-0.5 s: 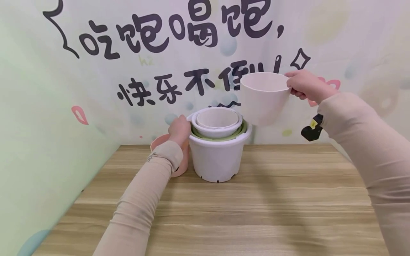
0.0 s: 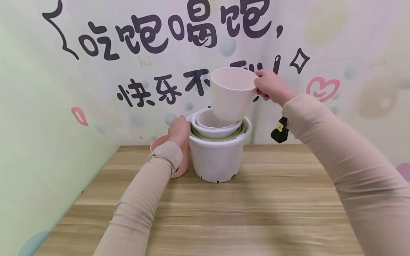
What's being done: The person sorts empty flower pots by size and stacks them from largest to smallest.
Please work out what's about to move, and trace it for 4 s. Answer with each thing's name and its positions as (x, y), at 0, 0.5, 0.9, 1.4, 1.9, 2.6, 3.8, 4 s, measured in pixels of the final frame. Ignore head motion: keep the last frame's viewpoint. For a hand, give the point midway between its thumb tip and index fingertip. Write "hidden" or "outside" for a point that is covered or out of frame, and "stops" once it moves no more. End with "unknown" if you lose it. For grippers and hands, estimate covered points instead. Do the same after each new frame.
small cream-white flower pot: (233, 93) (219, 107) (217, 112) stops
small pink flower pot: (171, 155) (171, 155) (171, 155) (171, 155) (171, 155) (171, 155) (159, 133) (157, 120)
left hand: (185, 122) (185, 123) (185, 123) (186, 123) (186, 123) (155, 139) (139, 125) (137, 114)
right hand: (254, 83) (239, 93) (235, 100) (240, 103) (246, 119) stops

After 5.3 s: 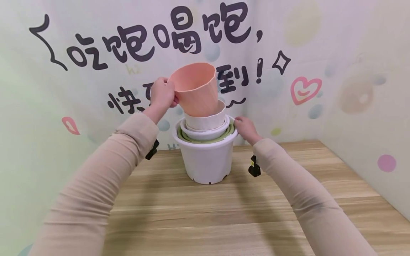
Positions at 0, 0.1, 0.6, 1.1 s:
small pink flower pot: (195, 89) (197, 91) (203, 102) hidden
left hand: (171, 83) (173, 85) (183, 95) unknown

